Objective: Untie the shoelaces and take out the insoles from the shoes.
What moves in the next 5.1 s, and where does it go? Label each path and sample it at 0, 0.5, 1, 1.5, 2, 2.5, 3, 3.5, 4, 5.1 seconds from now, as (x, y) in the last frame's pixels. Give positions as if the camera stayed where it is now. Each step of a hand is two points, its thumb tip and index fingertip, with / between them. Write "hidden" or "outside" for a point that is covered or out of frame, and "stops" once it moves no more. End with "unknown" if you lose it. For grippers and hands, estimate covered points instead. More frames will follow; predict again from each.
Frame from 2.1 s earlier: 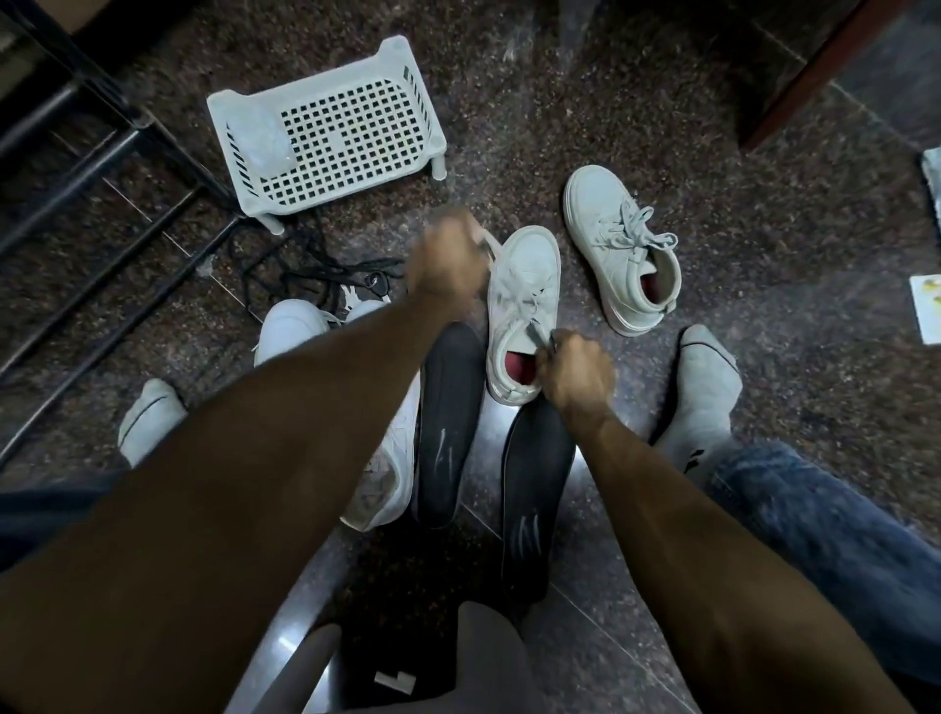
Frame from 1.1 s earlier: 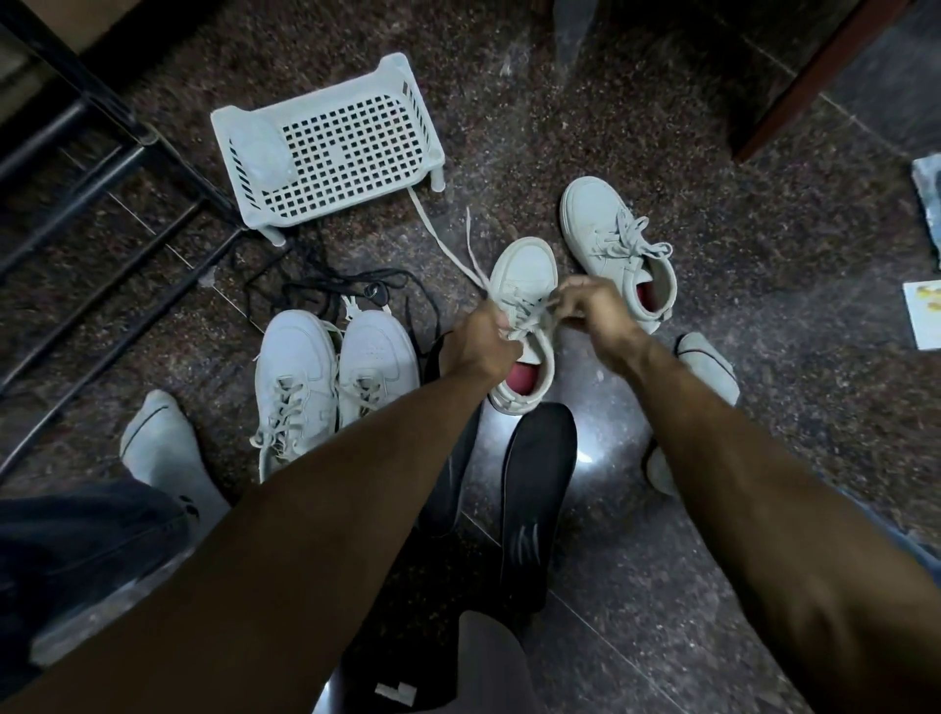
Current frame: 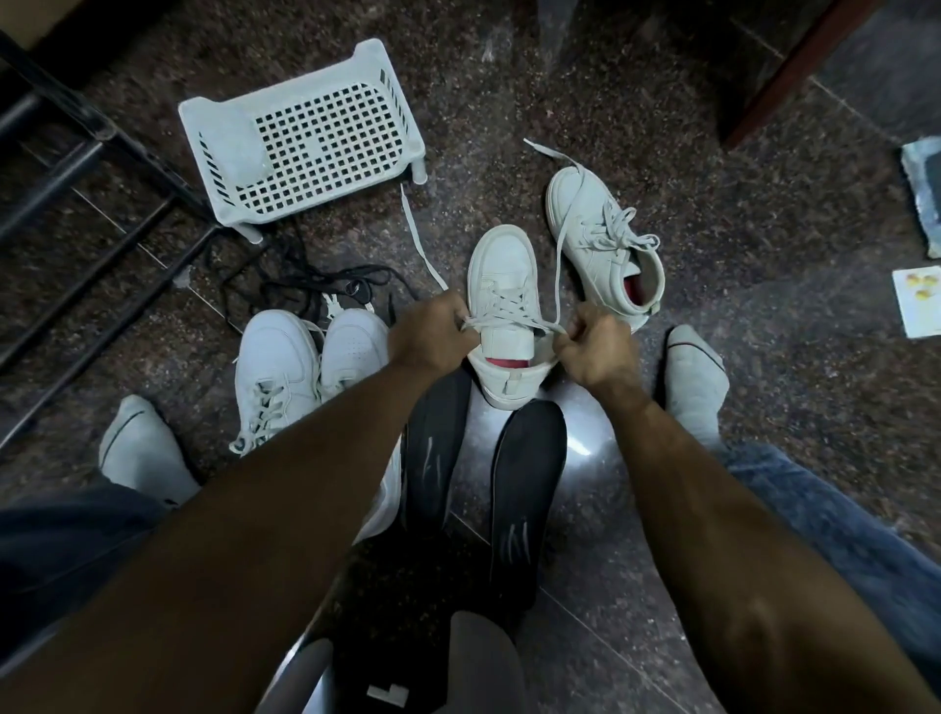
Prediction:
cream lace-up sneaker: (507, 312) (512, 301) (509, 308) (494, 303) (482, 304) (483, 303) (471, 302) (476, 302) (479, 303) (462, 304)
red insole: (507, 362) (507, 362) (507, 362) (507, 362) (507, 362) (494, 349) stops
left hand: (473, 331)/(466, 322) (498, 347)/(500, 319) (500, 311)/(481, 317) (499, 318)/(478, 317) (499, 324)/(477, 321) (501, 326)/(476, 322) (501, 327)/(476, 326) (501, 329)/(481, 330) stops
right hand: (563, 339)/(575, 342) (547, 343)/(561, 350) (535, 342)/(553, 347) (514, 372)/(532, 348) (515, 388)/(520, 362) (509, 368)/(528, 359) (520, 352)/(542, 358) (494, 350)/(504, 366) (516, 354)/(531, 367) (493, 354)/(501, 361)

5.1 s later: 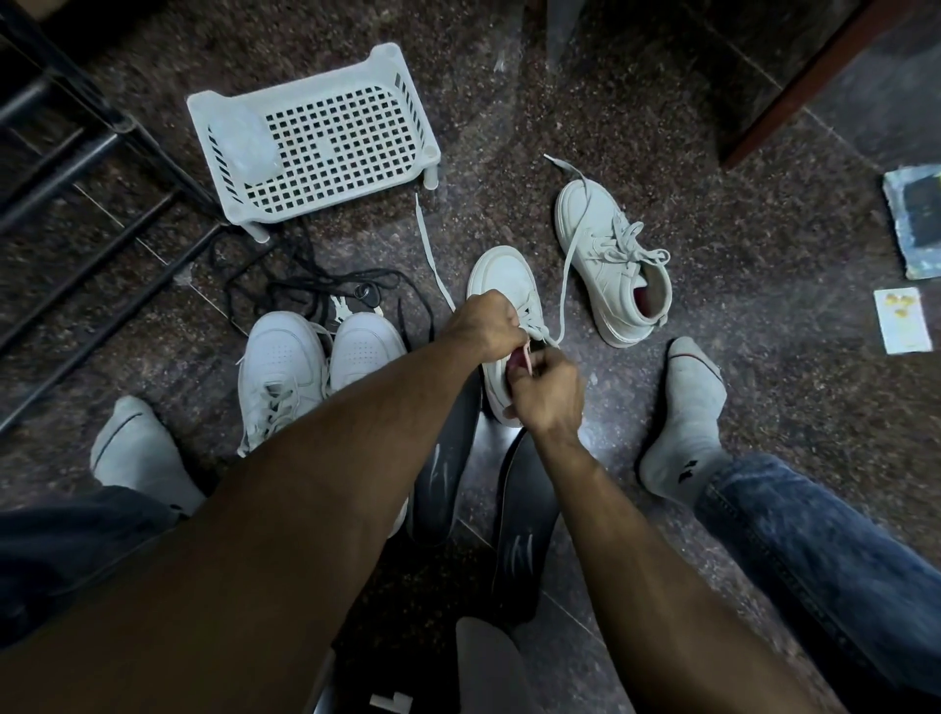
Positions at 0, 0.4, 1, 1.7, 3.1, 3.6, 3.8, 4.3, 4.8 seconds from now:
cream lace-up sneaker: (519, 317) (517, 326) (530, 349) (536, 284) (658, 241) stops
cream lace-up sneaker: (612, 261) (612, 261) (612, 261) (612, 261) (606, 265) (614, 265) (634, 273) (629, 277) (630, 280)
red insole: (519, 359) (544, 368) (741, 403) (615, 381) (733, 348) stops
left hand: (516, 340)/(496, 341) (528, 343)/(498, 341) (508, 365)/(518, 330) (463, 293)/(483, 255) (587, 250)/(615, 228) (588, 199)/(584, 194) (556, 181)/(567, 170) (631, 296)/(632, 272) (610, 292)/(617, 260)
right hand: (509, 362)/(516, 368) (553, 368)/(567, 366) (778, 357)/(782, 361) (628, 421)/(634, 402) (633, 278)/(632, 270) (647, 282)/(656, 276) (664, 291)/(670, 286) (648, 290)/(654, 282) (658, 301)/(657, 290)

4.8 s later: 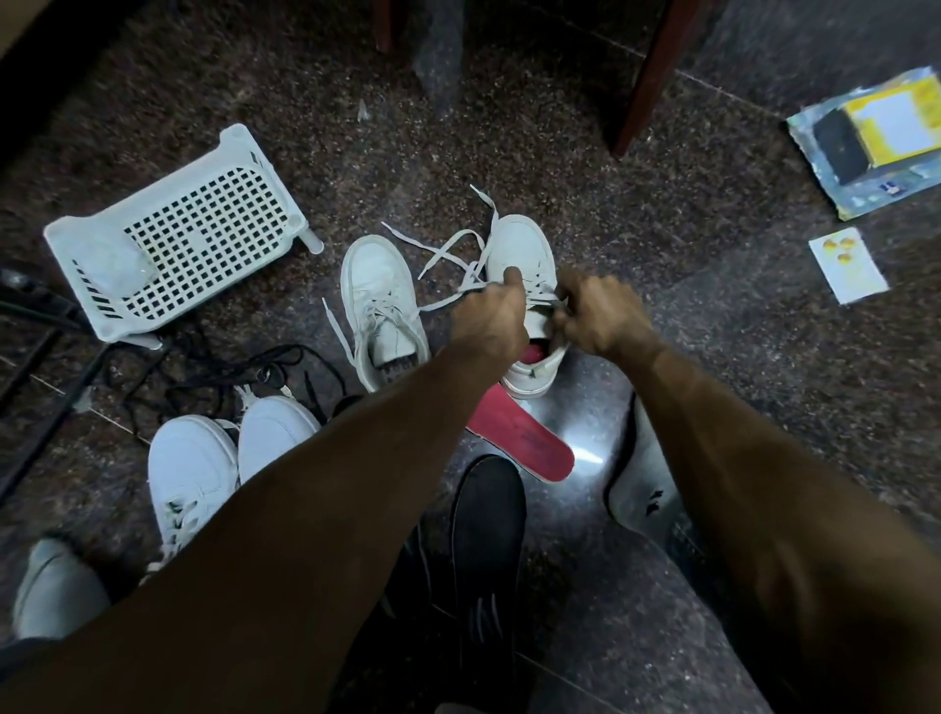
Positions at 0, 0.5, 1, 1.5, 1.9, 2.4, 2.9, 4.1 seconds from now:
left hand: (506, 319)/(506, 284) (489, 323)/(488, 300) (501, 330)/(497, 317) (521, 324)/(500, 299) (515, 323)/(499, 330) stops
right hand: (560, 315)/(559, 303) (563, 314)/(570, 305) (523, 347)/(539, 314) (534, 315)/(540, 313) (554, 381)/(539, 372) (524, 361)/(514, 357) (530, 361)/(515, 349) (520, 345)/(506, 335)

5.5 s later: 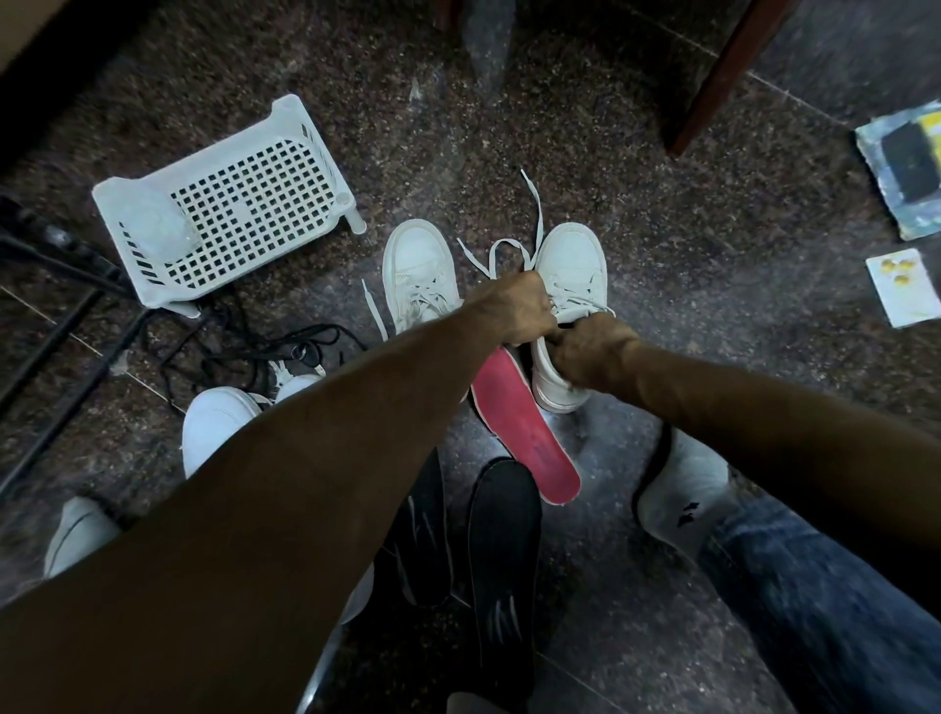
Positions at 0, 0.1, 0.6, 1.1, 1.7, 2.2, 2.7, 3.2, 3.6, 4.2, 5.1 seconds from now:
cream lace-up sneaker: (569, 308) (569, 309) (573, 308) (571, 308) (579, 313) (579, 320) (627, 357) (569, 311) (570, 288) (564, 263) (564, 263)
red insole: hidden hidden hidden hidden (587, 370) (584, 367) (601, 354) (597, 374) (582, 389) (564, 407) (548, 483)
left hand: (560, 326)/(545, 332) (564, 327)/(545, 331) (561, 330)/(536, 333) (551, 323)/(543, 332) (558, 341)/(546, 341) (565, 332)/(557, 317) (569, 350)/(565, 364) (552, 333)/(529, 334) (544, 286)/(527, 303) (498, 359)/(509, 353) (471, 466)/(500, 436)
right hand: (562, 348)/(548, 337) (559, 345)/(546, 334) (560, 342)/(555, 326) (564, 346)/(561, 337) (584, 369)/(572, 364) (586, 357)/(573, 356) (599, 338)/(587, 342) (585, 355)/(590, 357) unknown

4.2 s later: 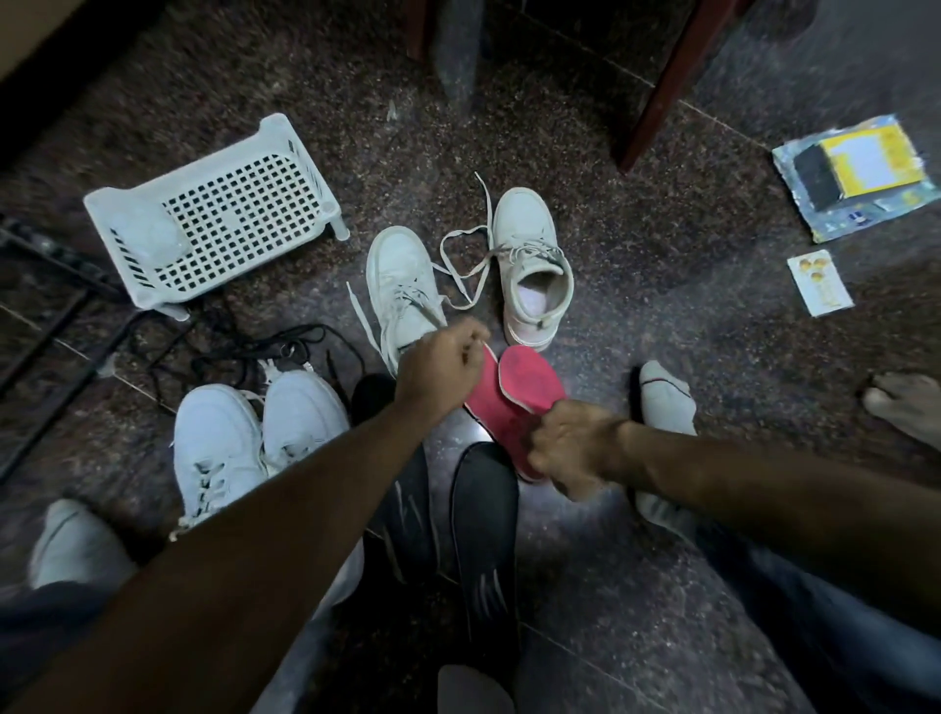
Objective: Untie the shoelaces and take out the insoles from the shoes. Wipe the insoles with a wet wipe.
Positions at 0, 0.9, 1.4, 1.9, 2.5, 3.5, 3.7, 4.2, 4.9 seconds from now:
red insole: (537, 390) (525, 465) (550, 436) (551, 423) stops
black insole: (403, 489) (403, 489) (403, 489) (403, 489) (403, 489) (403, 489) (403, 489) (358, 493) (377, 492)
white wet wipe: (150, 234) (150, 234) (150, 234) (150, 234) (147, 230) (257, 310) (325, 370) (487, 474) (465, 480)
left hand: (476, 344)/(486, 340) (454, 449)/(480, 422) (453, 450)/(476, 425) (286, 335)/(309, 329) (144, 291)/(151, 283) (202, 294)/(214, 307) (270, 364)/(282, 372) (393, 533)/(384, 542) (411, 568)/(415, 562)
right hand: (544, 468)/(540, 459) (513, 441)/(543, 427) (560, 408)/(573, 398) (375, 301)/(383, 299) (125, 223)/(136, 195) (213, 278)/(215, 288) (300, 367)/(302, 370) (483, 467)/(489, 477) (462, 475)/(465, 481)

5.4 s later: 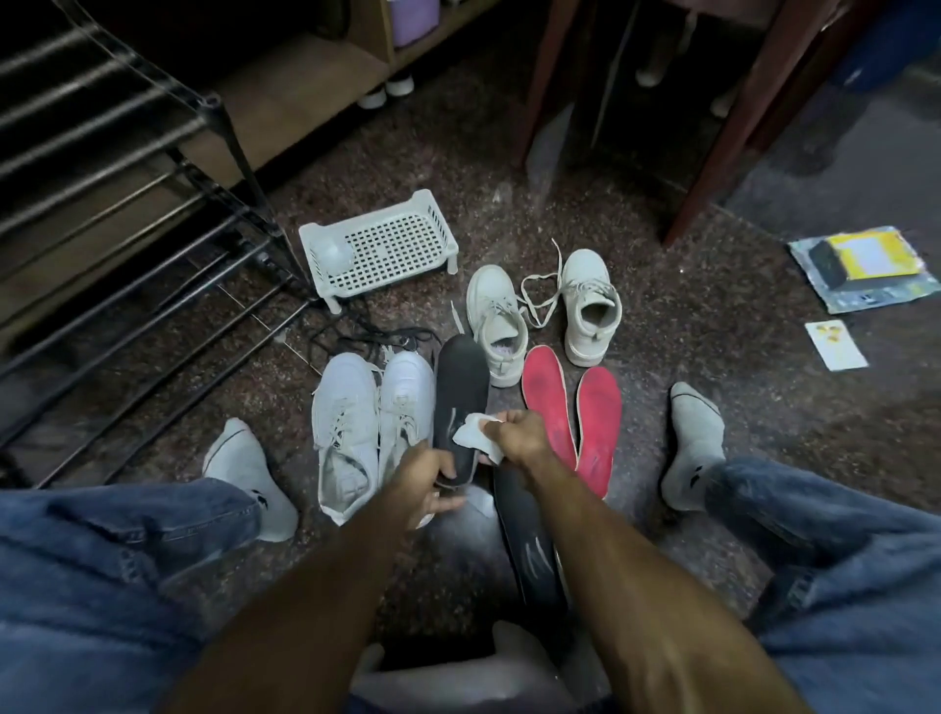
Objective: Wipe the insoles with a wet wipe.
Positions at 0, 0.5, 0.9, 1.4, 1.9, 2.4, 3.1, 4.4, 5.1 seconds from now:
black insole: (460, 406) (472, 383) (458, 366) (468, 367) (466, 330) (474, 330) (475, 319) (501, 334) (494, 316)
white wet wipe: (478, 436) (473, 417) (457, 419) (470, 368) (445, 408) (472, 381) (475, 357) (480, 371) hidden
left hand: (452, 477)/(465, 456) (452, 386)/(488, 398) (440, 387)/(481, 389) (445, 378)/(487, 389) (442, 350)/(486, 354) (460, 347)/(500, 349) (455, 346)/(499, 342) (472, 362)/(514, 372) (464, 344)/(510, 349)
right hand: (482, 430)/(488, 431) (473, 409)/(473, 405) (466, 427)/(451, 407) (473, 363)/(463, 352) (449, 407)/(459, 407) (479, 379)/(471, 382) (476, 358)/(466, 325) (488, 364)/(487, 366) (475, 415)/(479, 405)

